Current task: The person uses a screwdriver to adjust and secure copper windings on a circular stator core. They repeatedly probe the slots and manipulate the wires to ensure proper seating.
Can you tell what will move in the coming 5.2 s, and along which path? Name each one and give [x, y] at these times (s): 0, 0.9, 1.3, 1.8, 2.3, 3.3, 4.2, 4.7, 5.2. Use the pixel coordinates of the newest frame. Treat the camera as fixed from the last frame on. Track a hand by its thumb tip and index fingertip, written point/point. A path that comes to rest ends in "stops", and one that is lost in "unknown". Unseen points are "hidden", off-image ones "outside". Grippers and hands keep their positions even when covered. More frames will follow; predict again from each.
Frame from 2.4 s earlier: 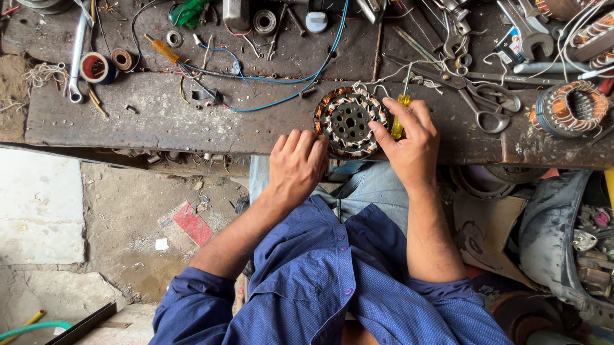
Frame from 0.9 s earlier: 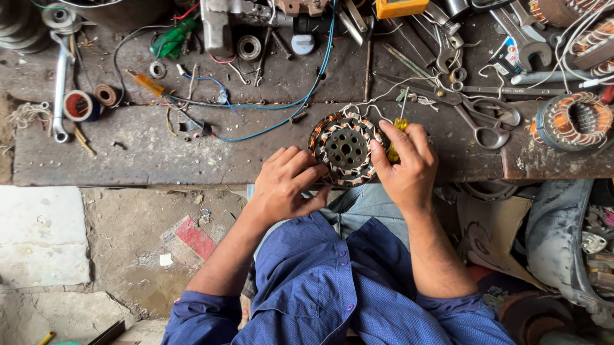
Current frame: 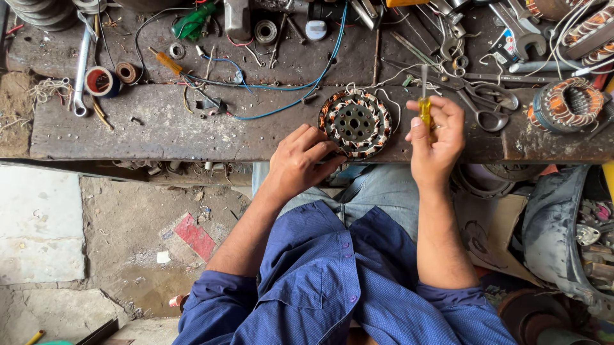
yellow-handled screwdriver: [424, 105] [384, 174] [391, 171] [409, 124] [402, 126] [385, 168] [373, 160] stops
round stator with copper windings: [354, 124] [358, 125] [365, 125] [356, 132] [354, 126] [360, 123] [361, 121] [360, 125] [369, 125]
left hand: [343, 159]/[335, 147] [330, 144]/[329, 135] [341, 162]/[342, 147] [344, 159]/[339, 155] [344, 152]/[338, 146] [340, 156]/[337, 148] [343, 155]/[339, 148] [343, 148]/[344, 133] [347, 157]/[344, 129]
right hand: [416, 118]/[433, 99] [375, 171]/[377, 162] [388, 169]/[387, 160] [404, 120]/[407, 110] [394, 121]/[399, 115] [374, 164]/[377, 156] [364, 161]/[370, 148] [360, 156]/[369, 147] [359, 156]/[372, 144]

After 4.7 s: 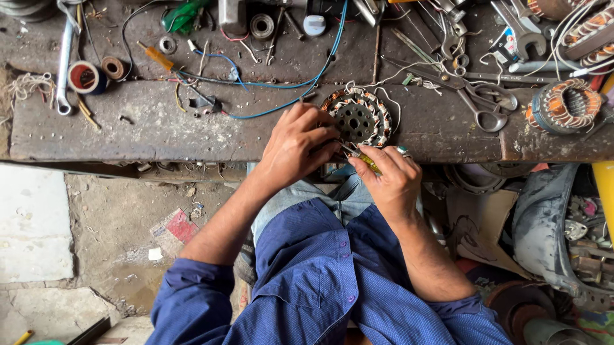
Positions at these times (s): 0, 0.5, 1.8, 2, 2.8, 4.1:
yellow-handled screwdriver: [363, 158] [365, 156] [384, 157] [388, 150] [350, 147] [399, 178]
round stator with copper windings: [354, 123] [362, 123] [359, 120] [356, 120] [337, 133] [340, 134]
left hand: [336, 147]/[337, 131] [340, 155]/[337, 127] [344, 153]/[338, 149] [344, 153]/[340, 150] [333, 172]/[333, 160] [345, 167]/[340, 155]
right hand: [353, 156]/[363, 146] [352, 155]/[366, 143] [357, 150]/[369, 153] [357, 142]/[375, 154] [339, 154]/[344, 146] [360, 156]/[378, 170]

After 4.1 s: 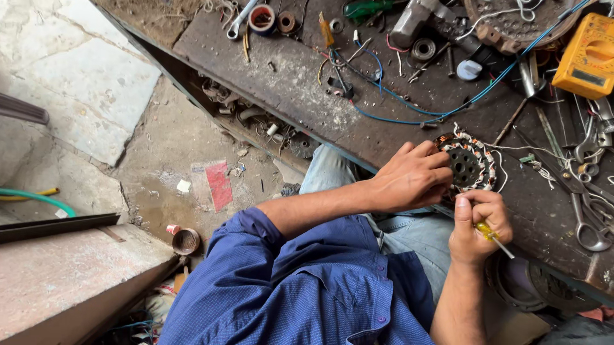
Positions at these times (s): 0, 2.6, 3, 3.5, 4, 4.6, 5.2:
yellow-handled screwdriver: [489, 235] [487, 234] [481, 232] [503, 232] [526, 201] [516, 224] [489, 226]
round stator with copper windings: [460, 167] [460, 162] [460, 162] [455, 164] [458, 162] [470, 175] [464, 177]
right hand: [462, 197]/[471, 218] [461, 190]/[468, 212] [457, 193]/[465, 213] [471, 195]/[476, 214] [501, 175]/[500, 189] [500, 213]/[519, 208] [491, 216]/[502, 217]

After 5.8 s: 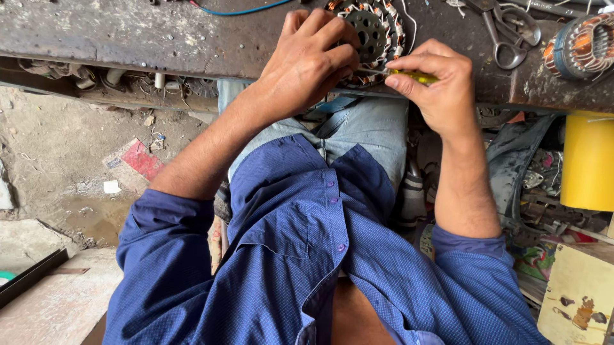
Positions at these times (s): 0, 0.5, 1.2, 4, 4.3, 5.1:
yellow-handled screwdriver: [398, 74] [394, 75] [378, 79] hidden [437, 22] [411, 66]
left hand: [345, 72]/[346, 67] [344, 58]/[347, 50] [336, 49]/[357, 8] [355, 94]/[344, 62] [347, 93]/[342, 67] [344, 83]/[336, 73]

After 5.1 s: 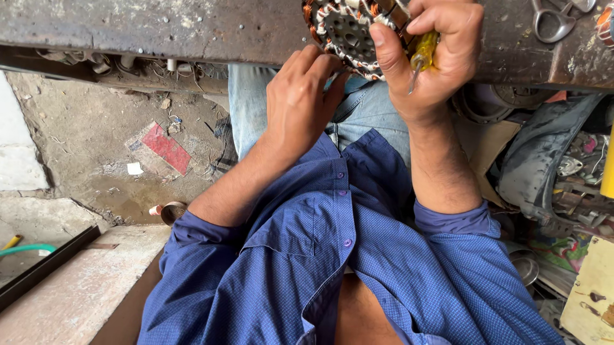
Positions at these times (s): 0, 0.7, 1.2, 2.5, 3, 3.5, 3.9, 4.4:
yellow-handled screwdriver: [420, 58] [436, 28] [445, 10] [390, 61] [394, 67] [467, 52] [385, 99] [385, 95]
round stator with copper windings: [357, 34] [361, 9] [369, 11] [370, 11] [370, 12] [363, 13] [363, 10] [368, 6]
white binding string: hidden hidden hidden [355, 57] [306, 81] hidden hidden hidden
left hand: [347, 76]/[337, 66] [343, 65]/[337, 60] [324, 56]/[322, 39] [347, 80]/[341, 77] [241, 138]/[235, 141] unknown

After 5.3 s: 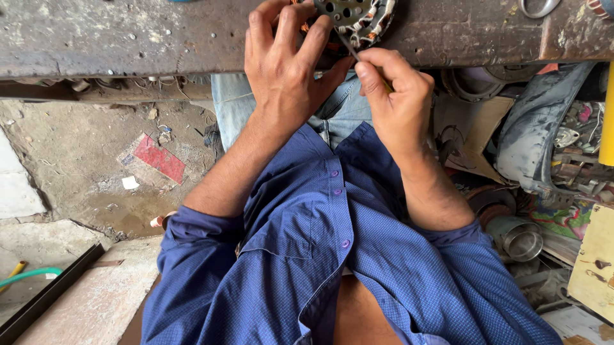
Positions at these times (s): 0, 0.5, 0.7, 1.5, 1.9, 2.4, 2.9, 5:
yellow-handled screwdriver: [369, 69] [375, 72] [373, 70] [374, 70] [376, 67] [392, 48] [428, 11] [390, 35]
round stator with copper windings: [345, 5] [348, 4] [346, 4] [347, 3] [348, 4] outside [333, 3] hidden
white binding string: hidden [236, 98] [236, 98] [236, 98] [236, 98] [236, 98] [236, 98] [327, 74]
left hand: [339, 61]/[326, 16] [345, 62]/[329, 20] [343, 63]/[328, 21] [343, 61]/[329, 20] [341, 68]/[327, 23] [350, 65]/[328, 26] [339, 54]/[335, 49] unknown
right hand: [362, 67]/[363, 60] [377, 77]/[377, 70] [378, 75]/[376, 68] [377, 73]/[376, 66] [378, 66]/[375, 65] [399, 45]/[389, 47] [434, 15]/[431, 8] [367, 30]/[374, 31]

